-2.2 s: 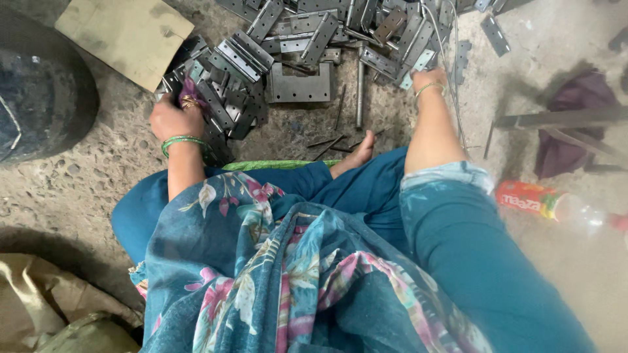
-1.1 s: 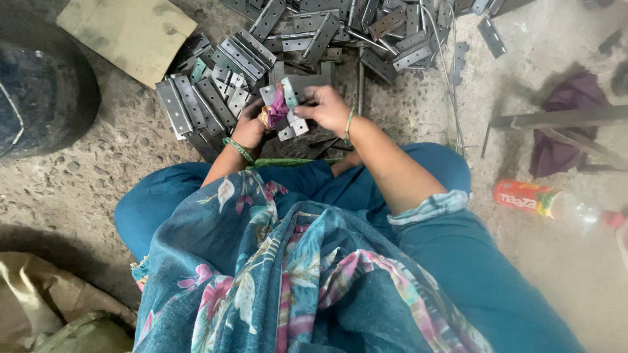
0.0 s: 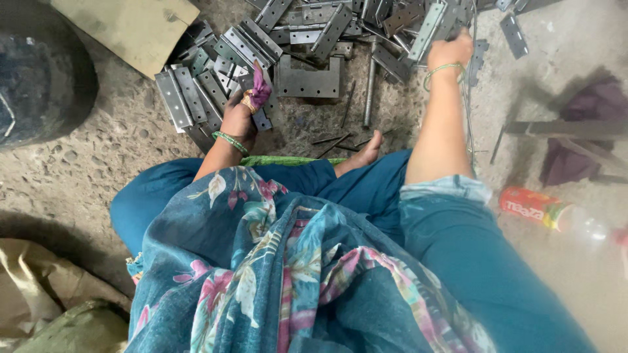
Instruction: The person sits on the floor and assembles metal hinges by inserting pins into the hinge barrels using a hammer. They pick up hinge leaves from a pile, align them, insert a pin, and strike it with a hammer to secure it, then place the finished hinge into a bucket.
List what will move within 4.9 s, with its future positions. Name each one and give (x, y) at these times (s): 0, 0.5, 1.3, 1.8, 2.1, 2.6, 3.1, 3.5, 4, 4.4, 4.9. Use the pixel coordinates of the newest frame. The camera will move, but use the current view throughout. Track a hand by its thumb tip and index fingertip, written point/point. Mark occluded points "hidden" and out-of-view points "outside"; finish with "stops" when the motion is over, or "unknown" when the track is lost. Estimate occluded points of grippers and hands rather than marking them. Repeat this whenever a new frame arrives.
large steel bolt used as a hammer: (370, 84) (370, 84) (373, 71) (360, 79) (311, 90) (329, 78) (371, 75) (377, 81) stops
steel butt hinge: (253, 103) (282, 98) (254, 84) (306, 79) (298, 80) (303, 78) (222, 59) (183, 73) (193, 88) hidden hidden
steel butt hinge: (437, 27) outside stops
steel butt hinge: hidden hidden hidden hidden hidden hidden (387, 59) (375, 36) (376, 20) (355, 20) (334, 59)
left hand: (259, 98)/(259, 82) (275, 99)/(270, 78) (271, 82)/(261, 63) (309, 84)/(307, 65) (308, 84)/(302, 64) (308, 83)/(306, 61) (229, 75)/(218, 56) (194, 84)/(159, 62) (200, 109)/(174, 83) (218, 97)/(211, 76) (226, 92)/(220, 72)
right hand: (445, 35)/(451, 29) (299, 105)/(303, 99) (367, 73)/(365, 74) (365, 93)/(358, 92) (324, 102)/(330, 104) (339, 90)/(346, 95) (378, 88)/(389, 78) (382, 53)/(390, 35) (387, 28)/(392, 26) (374, 38)/(375, 29) (335, 64)/(344, 48)

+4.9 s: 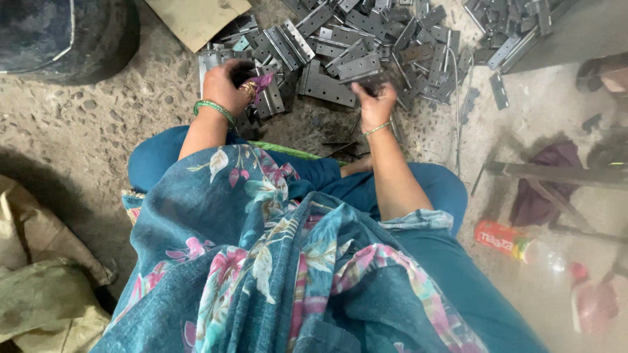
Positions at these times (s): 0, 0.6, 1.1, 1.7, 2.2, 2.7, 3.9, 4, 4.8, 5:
steel butt hinge: (361, 72) (294, 52) (253, 77) stops
steel butt hinge: hidden hidden hidden (352, 65) (350, 92) (350, 74) (311, 100) (308, 101) stops
left hand: (253, 85)/(252, 65) (225, 43)/(209, 25) (257, 56)/(244, 43) (260, 60)/(249, 46) (256, 67)/(250, 56) (256, 84)/(254, 70) (303, 99)/(301, 78) (303, 99)/(300, 78) (303, 99)/(299, 88) (300, 101)/(296, 89)
right hand: (351, 83)/(362, 71) (302, 80)/(306, 66) (343, 74)/(335, 49) (362, 76)/(364, 58) (351, 95)/(345, 108) (353, 86)/(342, 94) (319, 114)/(314, 105) (319, 116)/(315, 104) (321, 119)/(319, 123) (318, 121)/(318, 128)

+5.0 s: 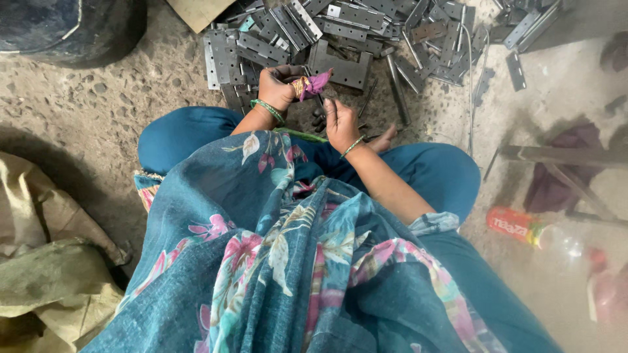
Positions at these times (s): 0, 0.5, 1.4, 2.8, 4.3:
large steel bolt used as a hammer: (397, 87) (397, 87) (392, 93) (398, 75) (340, 79)
steel butt hinge: (316, 86) (321, 93) (307, 77) (314, 76) (314, 76)
left hand: (308, 82)/(304, 71) (315, 96)/(316, 83) (304, 95)/(298, 80) (310, 90)/(304, 75) (326, 94)/(321, 82)
right hand: (326, 102)/(326, 110) (335, 96)/(327, 104) (390, 108)/(403, 104) (402, 95)/(405, 93) (357, 98)/(350, 75)

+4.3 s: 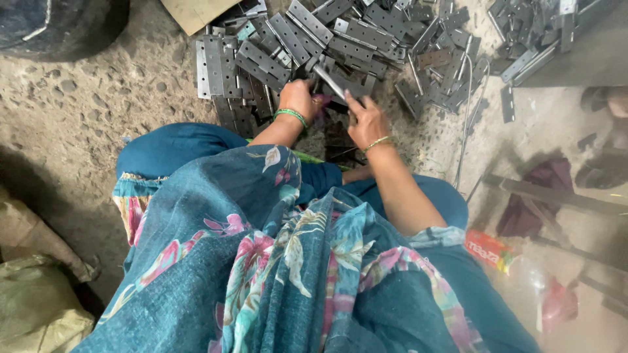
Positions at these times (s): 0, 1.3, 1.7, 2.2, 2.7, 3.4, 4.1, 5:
large steel bolt used as a hammer: (337, 89) (343, 92) (377, 83) (350, 110) (355, 102) (353, 106) (351, 105) (355, 94)
steel butt hinge: (309, 78) (319, 85) (320, 85) (322, 84) (322, 86) (321, 88) (321, 81) (317, 83)
left hand: (319, 97)/(315, 85) (316, 112)/(314, 92) (318, 103)/(299, 96) (316, 102)/(304, 99) (318, 106)/(296, 104) (320, 111)/(299, 111) (319, 106)/(299, 104) (285, 77)/(289, 84)
right hand: (351, 109)/(347, 87) (353, 110)/(352, 90) (371, 106)/(378, 89) (358, 118)/(367, 119) (356, 116)/(365, 112) (360, 122)/(368, 111) (356, 125)/(359, 109) (392, 86)/(389, 83)

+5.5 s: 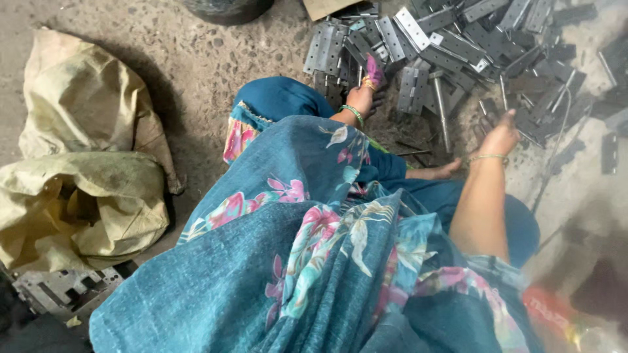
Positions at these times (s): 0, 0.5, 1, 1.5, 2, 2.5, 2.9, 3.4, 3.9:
steel butt hinge with bluish sheen: hidden hidden hidden hidden (456, 97) (474, 96) (427, 83) (363, 50) (370, 45)
left hand: (375, 81)/(378, 86) (389, 83)/(389, 87) (392, 103)/(387, 100) (404, 128)/(396, 117) (339, 52)/(310, 34) (417, 183)/(419, 145) (292, 14)/outside (306, 27)/(299, 11) (350, 48)/(346, 32)
right hand: (512, 107)/(498, 106) (433, 111)/(443, 105) (404, 107)/(412, 101) (426, 112)/(437, 105) (452, 111)/(462, 109) (468, 110)/(477, 111) (429, 102)/(436, 98) (372, 92)/(366, 66) (449, 90)/(462, 64)

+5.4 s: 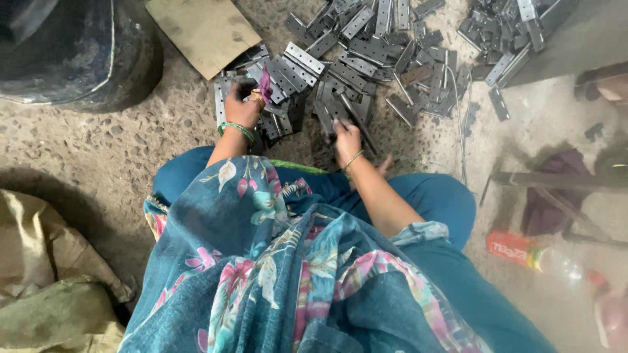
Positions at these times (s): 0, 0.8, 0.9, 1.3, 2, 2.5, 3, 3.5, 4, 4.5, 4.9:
large steel bolt used as a hammer: (357, 120) (357, 120) (357, 120) (357, 120) hidden hidden (362, 109) (352, 107) (385, 100) (360, 111) (405, 103)
steel butt hinge: (331, 113) (321, 138) (320, 136) (324, 134) (294, 109) (331, 107) (328, 104) (328, 102) (329, 102) (328, 100) (301, 86)
left hand: (266, 89)/(255, 80) (306, 120)/(302, 109) (305, 119)/(301, 108) (309, 120)/(310, 106) (301, 116)/(296, 96) (330, 126)/(331, 110) (330, 125)/(329, 111) (331, 125)/(330, 111) (333, 122)/(330, 113) (330, 122)/(333, 110) (306, 82)/(305, 79)
right hand: (334, 118)/(329, 116) (331, 138)/(321, 137) (331, 135)/(322, 136) (341, 131)/(334, 129) (353, 110)/(348, 86) (352, 121)/(367, 94) (369, 124)/(371, 128) (365, 133)/(358, 146) (385, 131)/(374, 141) (367, 128)/(367, 137) (404, 111)/(402, 125)

